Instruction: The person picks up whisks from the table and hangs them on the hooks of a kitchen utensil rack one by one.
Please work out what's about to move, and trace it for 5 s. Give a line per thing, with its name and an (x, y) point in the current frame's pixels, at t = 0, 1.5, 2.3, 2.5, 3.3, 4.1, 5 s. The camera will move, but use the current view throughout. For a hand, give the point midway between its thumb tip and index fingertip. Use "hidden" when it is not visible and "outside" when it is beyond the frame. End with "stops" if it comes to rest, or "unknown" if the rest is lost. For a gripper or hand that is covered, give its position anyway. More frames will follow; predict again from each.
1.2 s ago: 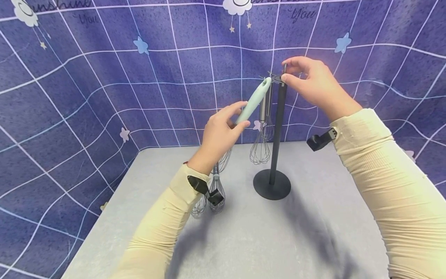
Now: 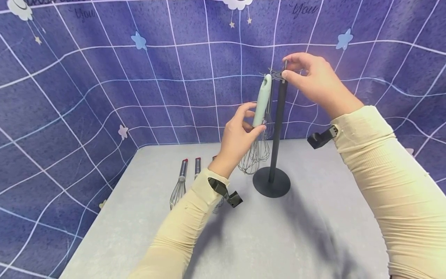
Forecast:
left hand: (256, 115) (258, 119) (233, 124) (216, 128) (178, 141) (172, 155) (168, 157)

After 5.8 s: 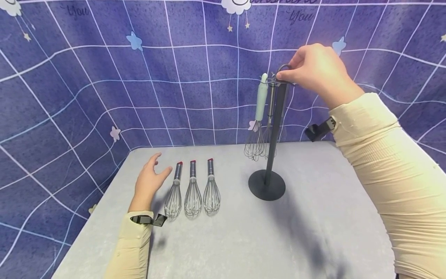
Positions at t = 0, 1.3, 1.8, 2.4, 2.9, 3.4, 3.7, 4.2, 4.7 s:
steel whisk with red cap: (176, 188) (176, 189) (171, 187) (166, 178) (165, 173) (167, 165) (168, 163) (168, 163) (170, 160)
left hand: (160, 160) (173, 170) (171, 173) (165, 171) (165, 167) (167, 158) (167, 155) (167, 154) (169, 149)

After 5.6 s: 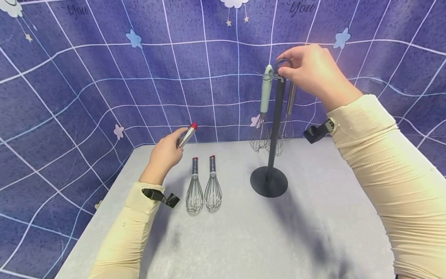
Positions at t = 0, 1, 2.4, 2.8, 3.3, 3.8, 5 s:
steel whisk with red cap: (176, 150) (189, 142) (205, 131) (213, 126) (220, 122) (229, 118) (239, 117)
left hand: (179, 138) (191, 129) (209, 115) (216, 111) (224, 107) (234, 105) (246, 102)

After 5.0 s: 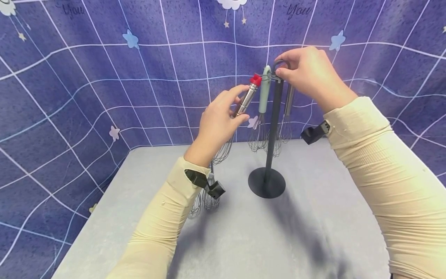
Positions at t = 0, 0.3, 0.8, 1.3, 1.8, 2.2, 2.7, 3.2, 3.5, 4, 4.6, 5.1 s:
steel whisk with red cap: (238, 117) (239, 117) (242, 118) (249, 119) (253, 120) (256, 120) stops
left hand: (244, 102) (246, 103) (249, 104) (252, 104) (254, 105) (257, 106) (259, 106) (258, 105) (259, 105) (257, 106) (242, 111) (219, 127)

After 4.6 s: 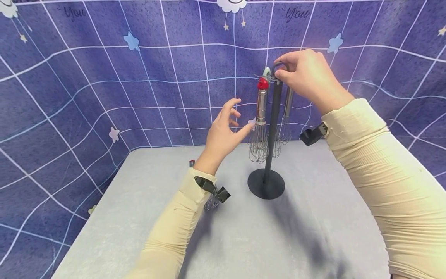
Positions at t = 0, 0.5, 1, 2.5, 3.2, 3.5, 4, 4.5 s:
steel whisk with red cap: (192, 164) (192, 164) (192, 164) (192, 164) (192, 164) (192, 164) (192, 187) (192, 187)
left hand: (241, 112) (219, 128) (195, 142) (184, 156) (188, 162) (189, 163) (190, 166) (187, 170)
right hand: (270, 68) (270, 68) (272, 67) (277, 74) (278, 75) (276, 74) (275, 73) (273, 71)

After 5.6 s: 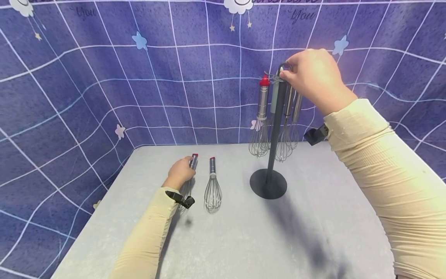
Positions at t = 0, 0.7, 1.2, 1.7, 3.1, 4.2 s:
steel whisk with red cap: (190, 181) (189, 173) (191, 166) (193, 160) (211, 146) (219, 134)
left hand: (187, 165) (187, 155) (190, 148) (195, 142) (213, 128) (221, 117)

